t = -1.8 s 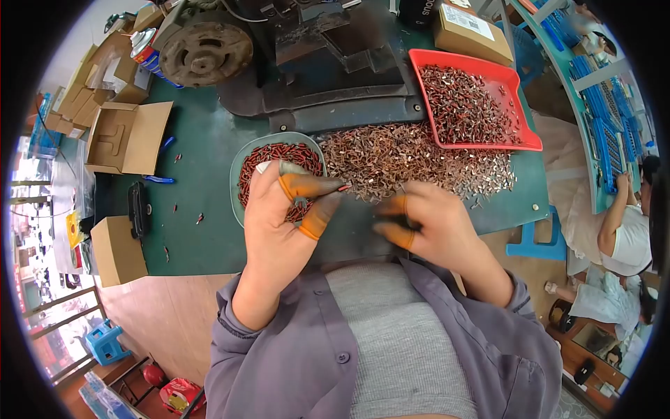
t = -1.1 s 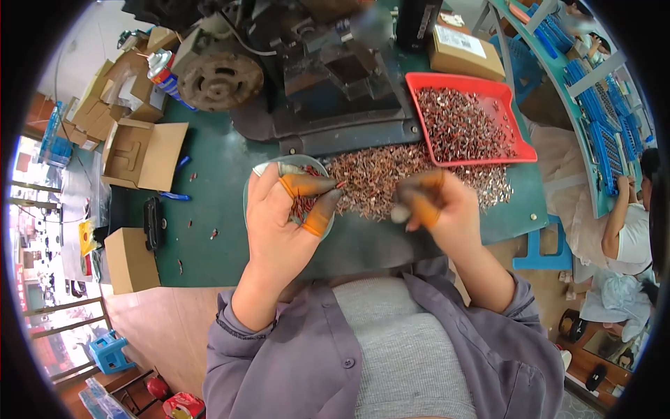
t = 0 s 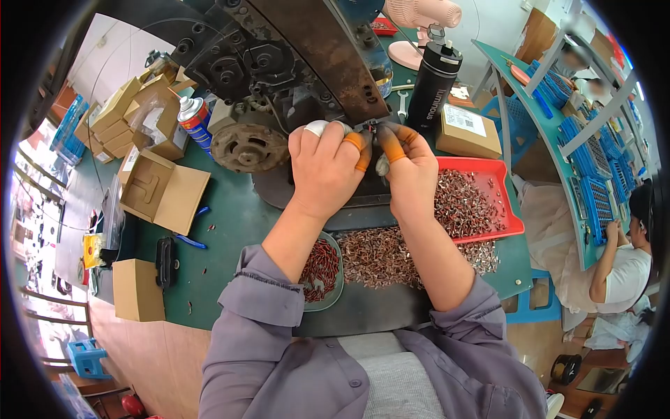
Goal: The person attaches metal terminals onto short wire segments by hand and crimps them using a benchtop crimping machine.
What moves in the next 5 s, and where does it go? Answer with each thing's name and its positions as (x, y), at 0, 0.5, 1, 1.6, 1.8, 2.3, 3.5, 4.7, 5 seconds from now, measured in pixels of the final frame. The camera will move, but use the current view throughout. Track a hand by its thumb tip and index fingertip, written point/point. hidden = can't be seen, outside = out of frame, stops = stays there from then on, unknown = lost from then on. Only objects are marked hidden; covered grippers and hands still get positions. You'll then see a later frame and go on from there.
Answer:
short red wire segment: (372, 129) (373, 128) (373, 129) (388, 155) (392, 165) hidden hidden hidden hidden
short red wire segment: hidden hidden hidden hidden hidden hidden (363, 278) (347, 289) (353, 267)
left hand: (360, 148)/(357, 140) (361, 147)/(359, 140) (360, 145)/(360, 140) (359, 149)/(355, 142) (352, 189)/(345, 169) (313, 261)/(310, 253) (359, 286)/(354, 275) (341, 295)/(336, 288) (350, 276)/(343, 269)
right hand: (382, 129)/(383, 127) (382, 129)/(383, 126) (382, 130)/(383, 127) (374, 134)/(377, 129) (403, 168)/(404, 160) (400, 268)/(398, 256) (369, 274)/(367, 274) (374, 339)/(371, 323) (386, 293)/(388, 280)

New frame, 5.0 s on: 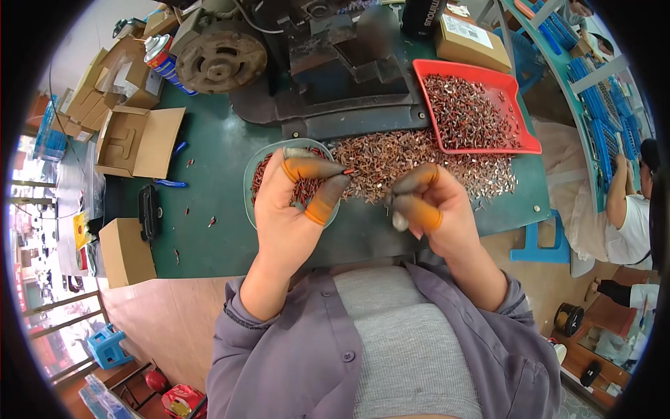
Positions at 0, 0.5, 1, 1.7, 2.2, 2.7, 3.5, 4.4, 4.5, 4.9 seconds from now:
short red wire segment: (349, 172) (387, 155) (388, 145) (360, 24) (358, 16) (358, 16) hidden hidden hidden hidden
small metal terminal: (388, 195) (395, 155) (394, 102) (388, 29) (362, 14) (361, 15) hidden hidden hidden hidden
left hand: (345, 184)/(335, 174) (378, 166)/(374, 153) (375, 160)/(367, 146) (348, 45)/(343, 35) (348, 41)/(343, 30) (346, 37)/(341, 30) (344, 37)/(334, 27) (311, 198)/(302, 175) (317, 189)/(305, 168) (303, 179)/(299, 175)
right hand: (393, 204)/(395, 188) (383, 180)/(400, 151) (386, 163)/(379, 163) (395, 34)/(393, 40) (369, 20)/(369, 23) (369, 21)/(367, 21) (365, 24)/(372, 20) (458, 129)/(461, 116) (419, 179)/(416, 160) (362, 192)/(355, 173)

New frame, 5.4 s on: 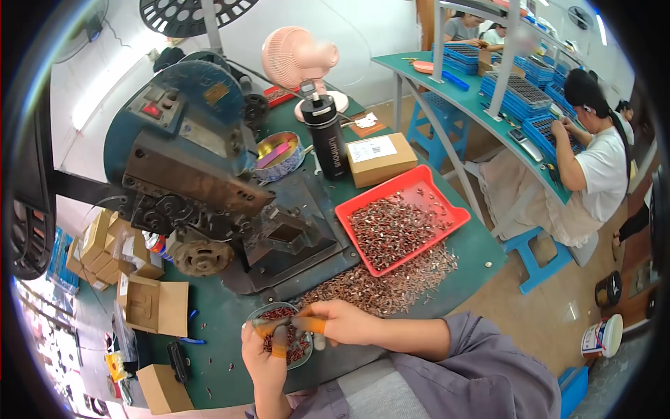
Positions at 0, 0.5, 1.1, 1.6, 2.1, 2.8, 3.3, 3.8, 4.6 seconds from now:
short red wire segment: hidden hidden hidden (317, 334) (324, 332) (309, 348) (319, 340) (314, 308) (316, 306)
left hand: (284, 329)/(282, 324) (290, 354)/(285, 349) (309, 353)/(303, 344) (316, 344)/(307, 334) (318, 342)/(310, 332) (308, 352)/(301, 347) (318, 346)/(311, 342) (311, 318)/(307, 308) (313, 312)/(309, 306)
right hand: (297, 325)/(294, 326) (296, 351)/(294, 351) (312, 337)/(313, 338) (321, 329)/(321, 330) (330, 331)/(330, 331) (356, 337)/(354, 329) (352, 333)/(351, 325) (329, 314)/(337, 298) (326, 315)/(327, 314)

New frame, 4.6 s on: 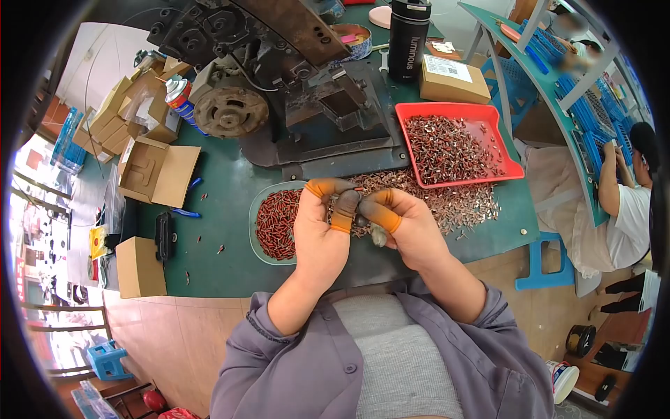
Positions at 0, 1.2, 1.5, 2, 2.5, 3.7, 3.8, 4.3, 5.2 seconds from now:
short red wire segment: (359, 191) (338, 74) (337, 74) (337, 72) hidden hidden hidden hidden hidden
left hand: (353, 197)/(349, 188) (328, 95)/(319, 90) (331, 91)/(323, 84) (329, 91)/(322, 85) (328, 94)/(317, 86) (302, 224)/(299, 216) (300, 222)/(298, 215) (296, 223)/(293, 219) (285, 213)/(284, 202)
right hand: (364, 206)/(364, 207) (346, 71)/(346, 74) (346, 71)/(344, 73) (347, 71)/(345, 74) (340, 82)/(344, 79) unknown

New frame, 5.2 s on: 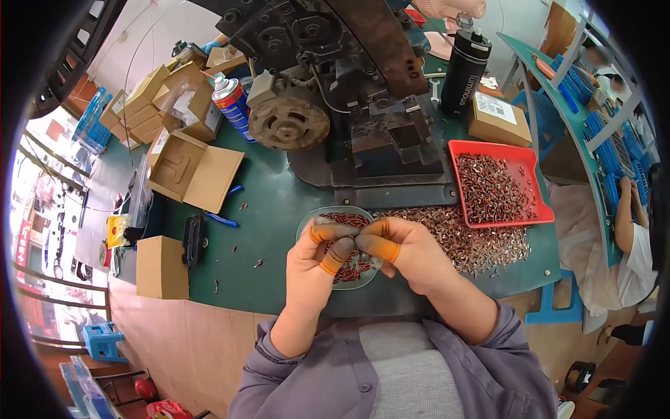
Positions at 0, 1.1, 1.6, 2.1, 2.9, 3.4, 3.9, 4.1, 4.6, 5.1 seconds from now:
short red wire segment: hidden (370, 264) (374, 265) (400, 235) (410, 107) (411, 107) (411, 105) (415, 110) (423, 121) hidden
small metal terminal: hidden (410, 277) (409, 279) (414, 218) (412, 103) (412, 103) (411, 103) hidden hidden hidden
left hand: (350, 243)/(350, 232) (372, 270)/(360, 261) (375, 273)/(367, 265) (387, 246)/(385, 237) (396, 125)/(398, 118) (398, 126)/(402, 116) (398, 126)/(401, 115) (398, 125)/(401, 114) (402, 141)/(399, 126) (353, 244)/(346, 232)
right hand: (361, 238)/(357, 240) (424, 286)/(425, 278) (415, 284)/(418, 276) (438, 214)/(439, 213) (415, 106)/(427, 108) (413, 111)/(425, 113) (412, 112)/(424, 113) (415, 110)/(422, 110) (432, 124)/(433, 120) (445, 230)/(445, 219)

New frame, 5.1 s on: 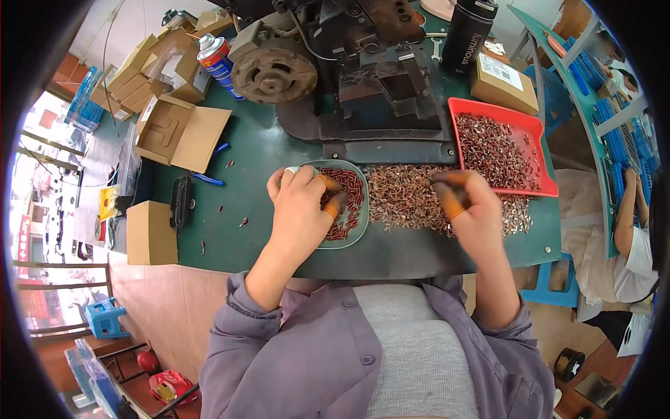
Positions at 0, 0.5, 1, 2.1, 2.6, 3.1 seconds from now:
short red wire segment: hidden (352, 192) (368, 215) (410, 207) (379, 204) (373, 208)
left hand: (340, 201)/(333, 188) (338, 201)/(338, 191) (355, 218)/(355, 203) (402, 217)/(402, 199) (376, 213)/(370, 201) (371, 217)/(361, 205)
right hand: (441, 189)/(441, 178) (365, 196)/(363, 188) (376, 214)/(373, 212) (417, 197)/(412, 197) (409, 236)/(409, 226) (413, 254)/(413, 242)

